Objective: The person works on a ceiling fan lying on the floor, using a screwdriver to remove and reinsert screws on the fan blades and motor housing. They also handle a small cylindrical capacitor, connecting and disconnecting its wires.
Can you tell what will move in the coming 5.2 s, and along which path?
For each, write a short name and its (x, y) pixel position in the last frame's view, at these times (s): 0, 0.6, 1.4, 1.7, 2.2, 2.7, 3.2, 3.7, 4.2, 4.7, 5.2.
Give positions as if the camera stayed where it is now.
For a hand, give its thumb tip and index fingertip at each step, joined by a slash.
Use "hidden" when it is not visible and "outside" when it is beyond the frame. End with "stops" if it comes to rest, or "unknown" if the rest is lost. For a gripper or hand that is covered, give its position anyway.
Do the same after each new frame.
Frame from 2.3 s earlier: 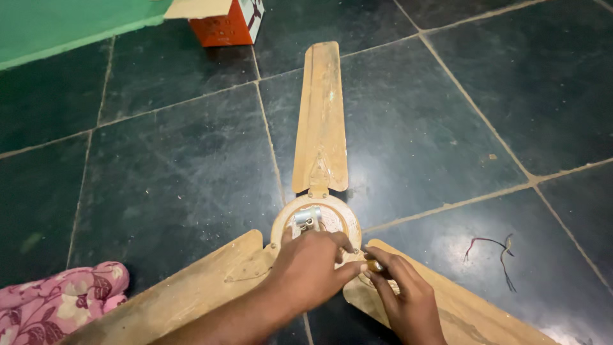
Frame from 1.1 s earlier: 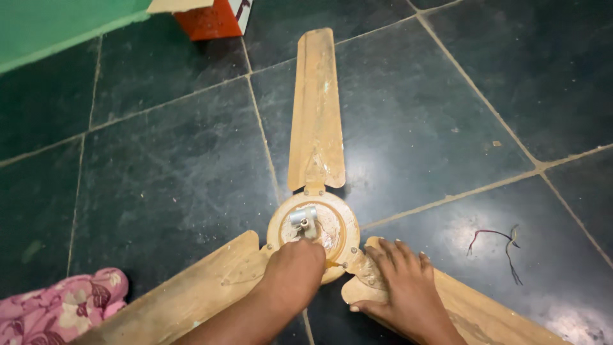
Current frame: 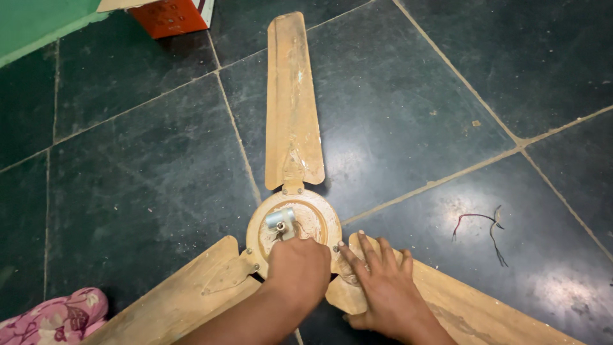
yellow-handled screwdriver: hidden hidden hidden hidden hidden hidden hidden hidden (371, 242) (399, 243) (370, 252)
left hand: (312, 268)/(314, 268) (314, 280)/(312, 279) (314, 256)/(311, 258) (314, 256)/(313, 256) (312, 252)/(312, 254) (325, 263)/(322, 267) (319, 256)/(314, 258) (267, 203)/(261, 205) (367, 259)/(355, 243) (288, 233)/(274, 199) (300, 242)/(281, 206)
right hand: (351, 323)/(342, 243) (356, 322)/(344, 242) (352, 321)/(345, 237) (348, 320)/(345, 237) (347, 320)/(344, 236) (351, 322)/(344, 238) (351, 319)/(345, 237) (349, 274)/(359, 226) (385, 239)/(362, 240) (404, 233)/(387, 241) (371, 250)/(356, 249)

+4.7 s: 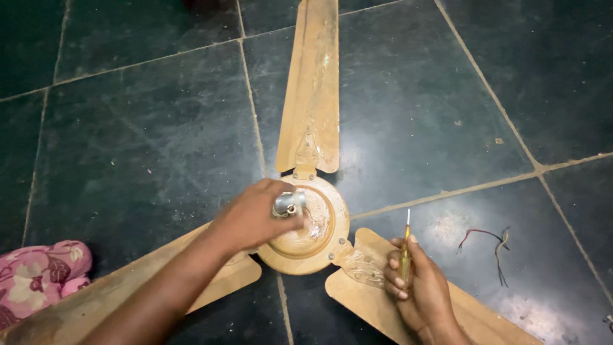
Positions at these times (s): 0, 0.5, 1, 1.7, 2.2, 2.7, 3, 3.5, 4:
tan three-blade ceiling fan: (304, 222) (302, 224) (309, 228) (319, 243) (324, 247) stops
yellow-handled screwdriver: (406, 249) (376, 253) (379, 232) (355, 203) (360, 215) (356, 211) (355, 209) (348, 200) (347, 203)
silver cylindrical capacitor with wires: (289, 201) (296, 202) (309, 217) (330, 240) (325, 243) (324, 240) (329, 239) stops
left hand: (300, 222)/(290, 184) (307, 231)/(295, 193) (317, 242)/(305, 204) (332, 269)/(321, 232) (321, 217)/(317, 201) (329, 207)/(333, 194) (335, 212)/(338, 200) (337, 215)/(338, 195) (338, 213)/(339, 194)
right hand: (413, 240)/(394, 245) (378, 251)/(362, 248) (378, 232)/(365, 226) (360, 209)/(361, 197) (359, 221)/(363, 208) (354, 215)/(357, 206) (354, 214)/(358, 205) (356, 209)/(353, 189) (363, 214)/(357, 200)

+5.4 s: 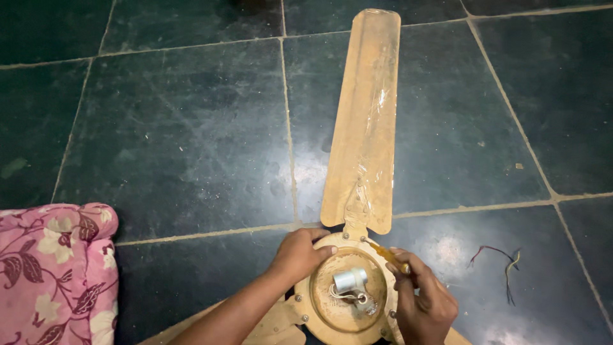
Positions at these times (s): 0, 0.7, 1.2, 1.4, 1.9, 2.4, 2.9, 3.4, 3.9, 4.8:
tan three-blade ceiling fan: (347, 287) (347, 288) (347, 291) (347, 291) (347, 291) (345, 290) (344, 288) (349, 287) (352, 286) (361, 293)
yellow-handled screwdriver: (385, 254) (416, 239) (377, 248) (376, 249) (375, 250) (368, 250) (366, 251) (401, 231) (408, 254) (414, 264)
silver cylindrical capacitor with wires: (350, 280) (346, 284) (349, 286) (348, 286) (349, 286) (348, 284) (348, 281) (345, 279) (348, 278) (367, 282)
left hand: (334, 251)/(329, 235) (332, 253)/(328, 238) (333, 254)/(328, 240) (333, 255)/(327, 239) (333, 255)/(326, 241) (333, 255)/(326, 240) (331, 252)/(326, 239) (330, 250)/(326, 238) (318, 231)/(309, 217) (376, 327)/(375, 267)
right hand: (399, 265)/(403, 253) (429, 242)/(434, 232) (389, 260)/(392, 244) (389, 260)/(391, 244) (386, 261)/(389, 245) (382, 262)/(377, 241) (382, 264)/(380, 250) (415, 240)/(422, 229) (413, 263)/(417, 248) (423, 268)/(423, 259)

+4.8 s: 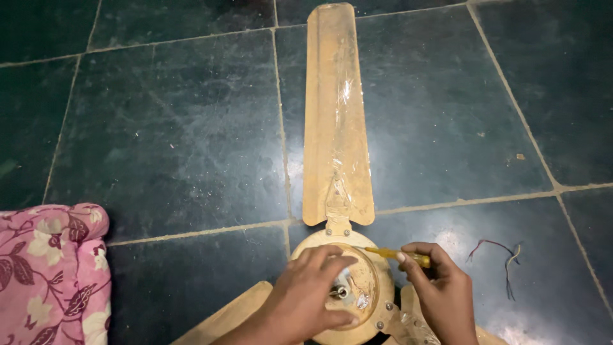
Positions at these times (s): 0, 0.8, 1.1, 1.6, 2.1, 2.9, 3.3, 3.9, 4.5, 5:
tan three-blade ceiling fan: (341, 286) (336, 290) (333, 284) (327, 287) outside (323, 303) (325, 289) stops
yellow-handled screwdriver: (395, 254) (394, 275) (405, 302) (372, 331) (362, 342) (360, 327) (357, 316) (360, 308) stops
silver cylindrical capacitor with wires: (343, 275) (335, 262) (332, 258) (323, 256) outside (317, 275) (316, 267) (316, 267) (321, 259) (313, 249)
left hand: (353, 320)/(352, 259) (335, 301)/(342, 279) (329, 295)/(336, 277) (325, 285)/(333, 270) outside/(303, 327) (290, 297)/(296, 278) (300, 295)/(296, 280) (309, 284)/(308, 275) (293, 272)/(292, 259) (274, 264)/(276, 251)
right hand: (404, 258)/(405, 249) (406, 277)/(409, 271) (416, 310)/(418, 302) outside/(388, 340) outside (375, 341)/(377, 337) (373, 332)/(374, 326) (375, 330)/(376, 320) stops

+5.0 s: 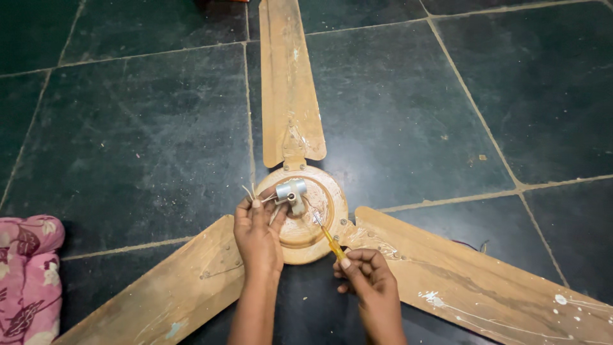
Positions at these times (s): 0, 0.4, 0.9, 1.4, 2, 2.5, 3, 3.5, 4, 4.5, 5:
yellow-handled screwdriver: (334, 245) (337, 245) (338, 244) (347, 243) (388, 245) (403, 244) (394, 252) (401, 251) (387, 258) (392, 248) (393, 249)
silver cylindrical capacitor with wires: (290, 190) (285, 192) (274, 201) (256, 252) (361, 276) (371, 270) (357, 269) (361, 252) (351, 261) stops
left hand: (256, 203)/(259, 196) (260, 228)/(265, 221) (235, 237)/(241, 228) (218, 277)/(225, 267) (307, 253)/(313, 242) (351, 265)/(354, 253) (272, 283)/(286, 282) (344, 261)/(335, 241) (285, 252)/(294, 245) (337, 258)/(337, 242) (325, 256)/(325, 248)
right hand: (347, 262)/(348, 257) (349, 259)/(348, 255) (353, 260)/(352, 256) (357, 258)/(352, 241) (374, 249)/(353, 264) (388, 248)/(371, 263) (371, 253)/(361, 265) (364, 260)/(364, 243) (350, 274)/(356, 252) (364, 262)/(361, 253) (360, 268)/(363, 248)

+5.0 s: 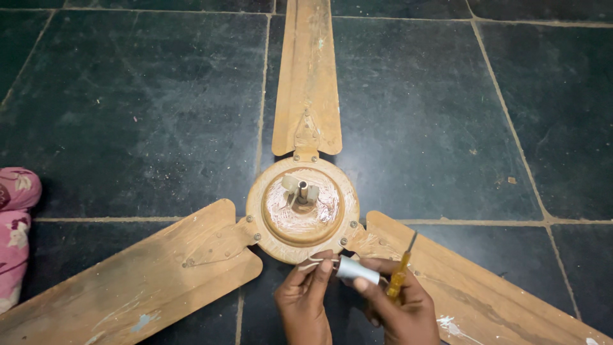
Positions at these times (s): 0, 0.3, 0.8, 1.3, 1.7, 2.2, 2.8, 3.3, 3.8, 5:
yellow-handled screwdriver: (402, 266) (378, 260) (378, 260) (379, 258) (377, 256) (397, 256) (403, 257) (393, 257) (344, 268) (364, 294)
silver cylindrical capacitor with wires: (357, 271) (349, 282) (348, 283) (350, 284) (346, 281) (364, 277) (372, 270) (368, 280) (326, 296) (298, 340)
left hand: (327, 264)/(328, 255) (324, 270)/(326, 264) (304, 270)/(307, 259) (288, 272)/(292, 263) (274, 270)/(278, 257) (275, 266)/(276, 257) (327, 281)/(322, 241) (298, 300)/(331, 260) (300, 304)/(305, 278) (314, 324)/(301, 304)
right hand: (363, 282)/(369, 260) (365, 276)/(348, 277) (360, 279)/(349, 279) (365, 272)/(353, 281) (364, 272)/(348, 279) (379, 266)/(365, 272) (393, 260)/(359, 270) (387, 261)/(358, 304) (337, 288)/(331, 273) (328, 299)/(324, 294)

